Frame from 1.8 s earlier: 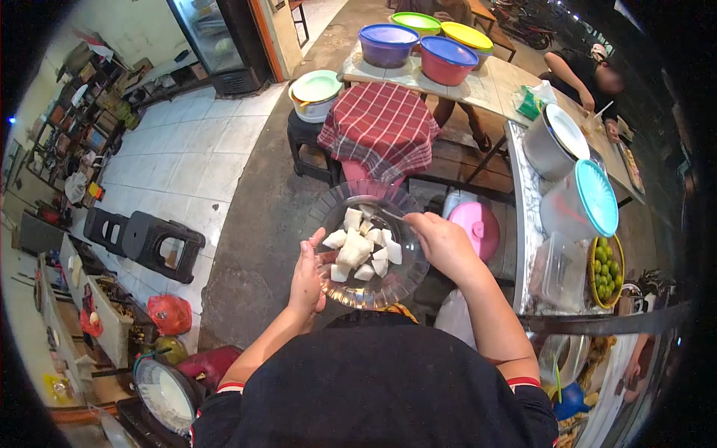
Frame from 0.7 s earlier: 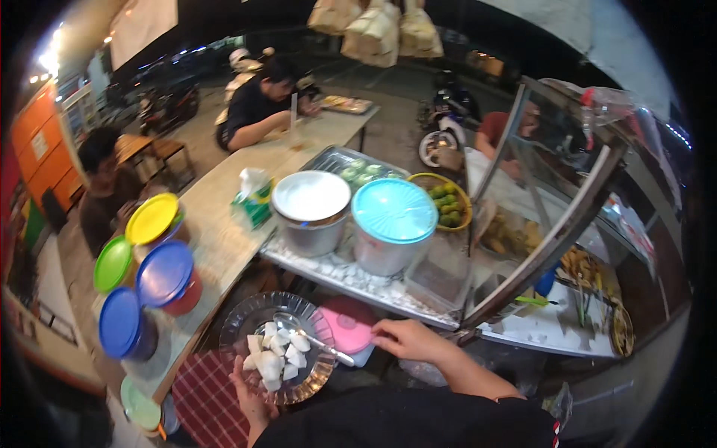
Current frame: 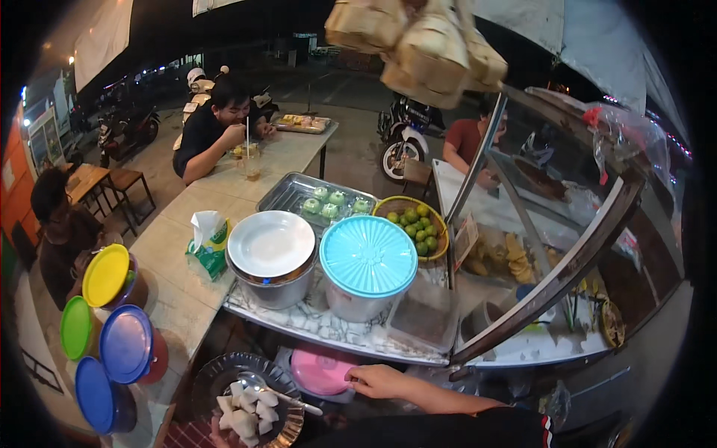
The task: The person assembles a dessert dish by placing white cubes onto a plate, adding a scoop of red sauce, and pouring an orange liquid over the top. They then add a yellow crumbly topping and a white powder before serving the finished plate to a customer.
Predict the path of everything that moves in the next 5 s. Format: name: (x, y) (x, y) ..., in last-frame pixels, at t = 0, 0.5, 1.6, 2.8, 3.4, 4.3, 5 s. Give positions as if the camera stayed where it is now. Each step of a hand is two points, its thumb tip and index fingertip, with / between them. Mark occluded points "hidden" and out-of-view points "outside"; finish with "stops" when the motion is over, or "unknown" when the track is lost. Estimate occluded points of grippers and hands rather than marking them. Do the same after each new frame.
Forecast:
clear glass plate with white cubes: (247, 403) (265, 387) (271, 377) hidden hidden hidden hidden
metal tablespoon: (280, 395) (297, 379) (302, 368) hidden hidden (78, 416) (80, 423)
green plastic lid: (75, 327) (75, 327) (75, 327) (75, 327) (73, 333) (64, 357) (48, 348)
sauce-stained serving spoon: hidden hidden hidden hidden hidden (55, 346) (67, 316)
left hand: (208, 434)/(213, 416) (226, 416)/(234, 407) (236, 406)/(238, 397) unknown
right hand: (351, 388)/(350, 382) (335, 344)/(332, 339) (334, 350)/(332, 345) outside (99, 346)/(93, 341) (86, 363)/(83, 345) (70, 309)/(74, 308)

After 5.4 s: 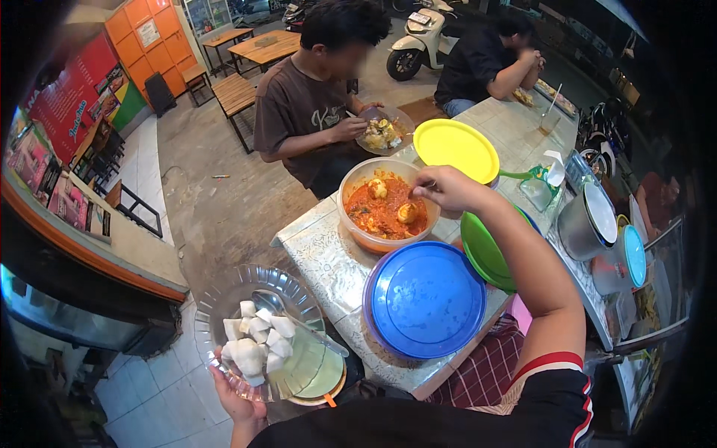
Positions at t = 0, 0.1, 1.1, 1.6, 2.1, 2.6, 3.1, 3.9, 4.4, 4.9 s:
clear glass plate with white cubes: (260, 333) (261, 329) (271, 334) (274, 336) (277, 337) (284, 338) (283, 338) (278, 340) (276, 324) (284, 286)
metal tablespoon: (300, 323) (302, 318) (313, 326) (316, 329) (320, 331) (327, 331) (326, 331) (319, 332) (321, 315) (328, 273)
sauce-stained serving spoon: (413, 194) (409, 186) (374, 198) (409, 208) (394, 188) (415, 185) (402, 182) (377, 182) (382, 182) (379, 191)
left hand: (210, 367)/(223, 347) (212, 363)/(225, 343) (219, 365)/(232, 346) (222, 368)/(236, 348) (226, 369)/(239, 349) (230, 371)/(247, 350) (230, 371)/(246, 347) (226, 374)/(242, 352) (221, 358)/(237, 338) (229, 313)/(245, 296)
right hand: (414, 193)/(412, 189) (412, 189)/(410, 186) (381, 182)/(390, 189) (402, 186)/(408, 202) (404, 177)/(406, 184) (411, 172)/(414, 178) (400, 167)/(399, 181) (381, 176)/(383, 176) (386, 173)/(389, 177) (385, 165)/(379, 178)

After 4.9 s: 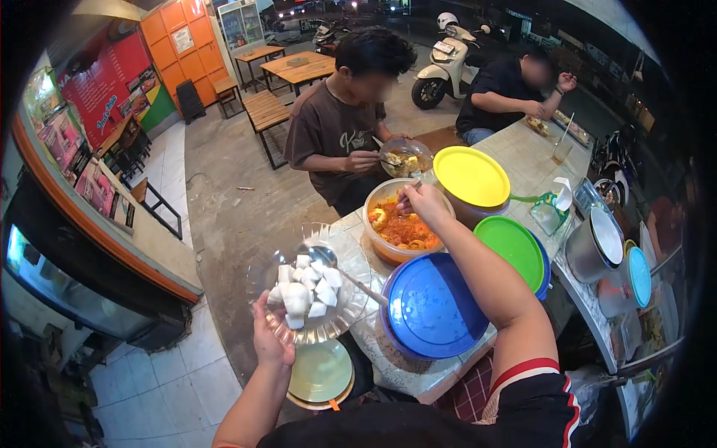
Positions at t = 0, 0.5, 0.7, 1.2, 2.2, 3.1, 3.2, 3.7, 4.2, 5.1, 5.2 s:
clear glass plate with white cubes: (308, 284) (318, 264) (326, 259) (347, 250) (311, 281) (354, 247) (354, 248) (327, 264) (267, 333) (244, 385) (246, 385)
metal tablespoon: (350, 277) (357, 257) (363, 252) (397, 250) (351, 275) (403, 246) (404, 247) (371, 259) (312, 333) (278, 372) (280, 371)
green plastic lid: (507, 254) (507, 254) (507, 254) (507, 254) (507, 254) (507, 254) (507, 254) (507, 254) (508, 252) (410, 211) (410, 211)
sauce-stained serving spoon: (401, 207) (420, 205) (421, 205) (394, 206) (415, 206) (397, 203) (395, 210) (420, 210) (403, 239) hidden hidden
boiled egg in red sauce: hidden (407, 207) (407, 210) (366, 229) (320, 271) (367, 234) (366, 235) (337, 253) (272, 325) (244, 375) (246, 374)
left hand: (253, 304)/(270, 291) (265, 283)/(278, 271) (271, 276)/(284, 266) (294, 263)/(309, 253) (258, 300)/(272, 289) (298, 259)/(314, 250) (299, 260)/(314, 251) (271, 285)/(285, 272) (216, 358)/(234, 342) (205, 416)/(218, 398) (205, 416)/(219, 397)
right hand: (407, 184)/(402, 196) (431, 189)/(422, 196) (442, 184)/(432, 192) (418, 175)/(412, 189) (418, 186)/(420, 195) (431, 172)/(419, 186) (432, 187)/(420, 196) (430, 201)/(429, 204) (482, 274)/(488, 267) (366, 289)/(370, 280) (362, 302)/(368, 292)

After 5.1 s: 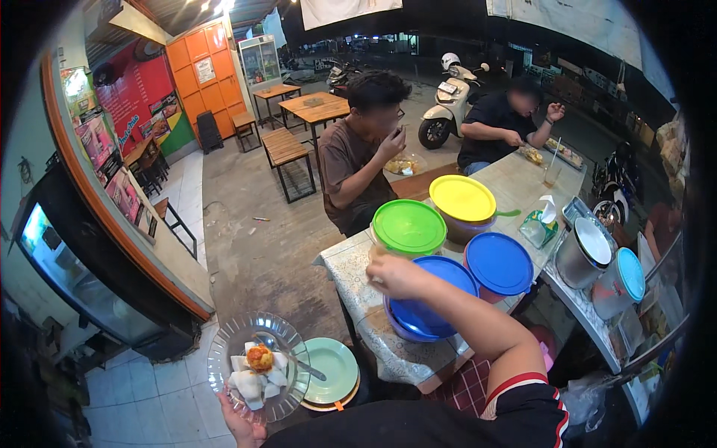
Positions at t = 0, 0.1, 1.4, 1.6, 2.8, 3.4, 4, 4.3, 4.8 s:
clear glass plate with white cubes: (259, 367) (261, 367) (195, 395) (186, 395) (236, 359) (225, 368) (211, 379) (200, 386) (188, 389)
metal tablespoon: (291, 357) (293, 356) (223, 392) (211, 388) (266, 355) (254, 360) (241, 373) (225, 380) (213, 386)
boiled egg in red sauce: (260, 358) (262, 357) (194, 387) (187, 387) (237, 350) (224, 359) (212, 370) (199, 378) (184, 381)
mint green plate: (326, 370) (326, 370) (320, 370) (323, 368) (459, 287) (451, 290) stops
left hand: (216, 393)/(231, 378) (217, 392)/(233, 377) (163, 415)/(175, 403) (158, 414)/(170, 405) (192, 376)/(209, 365) (187, 388)/(203, 376) (175, 397)/(190, 385) (165, 403)/(180, 393) (157, 408)/(168, 400)
right hand: (373, 284)/(376, 276) (369, 294)/(374, 288) (339, 355)/(340, 344) (345, 347)/(346, 341) (499, 299)/(499, 296) (511, 320)/(522, 310) (334, 420)/(332, 410) (339, 421)/(338, 415) (362, 409)/(362, 402)

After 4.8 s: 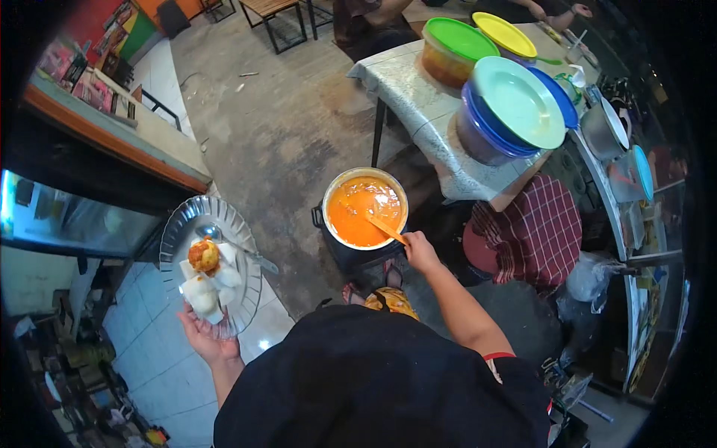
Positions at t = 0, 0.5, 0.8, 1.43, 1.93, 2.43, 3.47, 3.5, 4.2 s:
clear glass plate with white cubes: (211, 267) (227, 260) (224, 264) (230, 269) (237, 272) (236, 260) (237, 267) (239, 263) (261, 258)
metal tablespoon: (241, 249) (254, 242) (251, 247) (258, 254) (263, 256) (266, 243) (264, 246) (265, 243) (294, 247)
boiled egg in red sauce: (204, 256) (221, 249) (218, 253) (225, 260) (231, 263) (235, 252) (235, 257) (237, 255) (263, 250)
orange plastic ladle: (387, 230) (367, 211) (364, 209) (356, 220) (368, 218) (364, 224) (366, 216) (368, 215) (384, 214)
left hand: (179, 314)/(190, 294) (191, 303)/(204, 284) (189, 306)/(201, 287) (197, 311)/(210, 292) (202, 314)/(214, 295) (203, 305)/(213, 283) (208, 306)/(215, 289) (210, 305)/(218, 291) (227, 290)/(237, 275)
right hand: (406, 244)/(405, 236) (373, 217)/(374, 212) (364, 210)/(366, 208) (357, 223)/(359, 220) (377, 215)/(373, 216) (366, 237)/(363, 234) (375, 206)/(373, 209) (376, 206)/(374, 209) (399, 211)/(396, 211)

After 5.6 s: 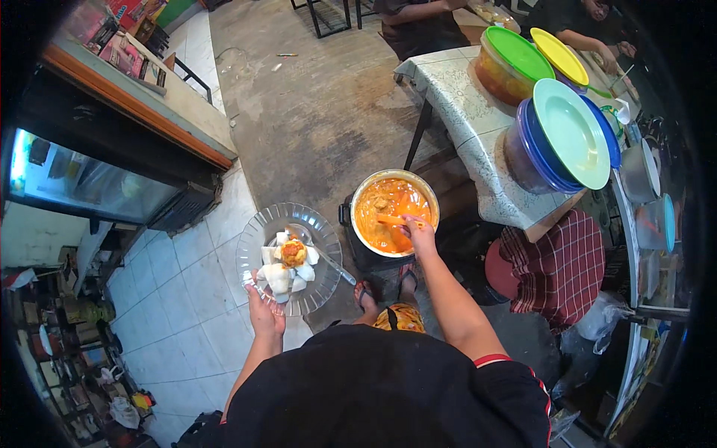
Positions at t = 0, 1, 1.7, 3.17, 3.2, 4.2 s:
clear glass plate with white cubes: (289, 260) (286, 251) (288, 247) stops
metal tablespoon: (322, 255) (318, 245) (321, 241) stops
boiled egg in red sauce: (294, 253) (288, 243) (292, 239) stops
orange plastic ladle: (394, 221) (390, 220) (375, 231) (390, 220) (389, 218) (402, 221)
left hand: (246, 285)/(258, 270) (244, 278)/(255, 262) (246, 273)/(258, 257) stops
right hand: (408, 216)/(404, 215) (391, 213)/(390, 213) (373, 230)/(372, 226) (402, 229)/(401, 225) (399, 229)/(398, 225) (415, 223)/(412, 221)

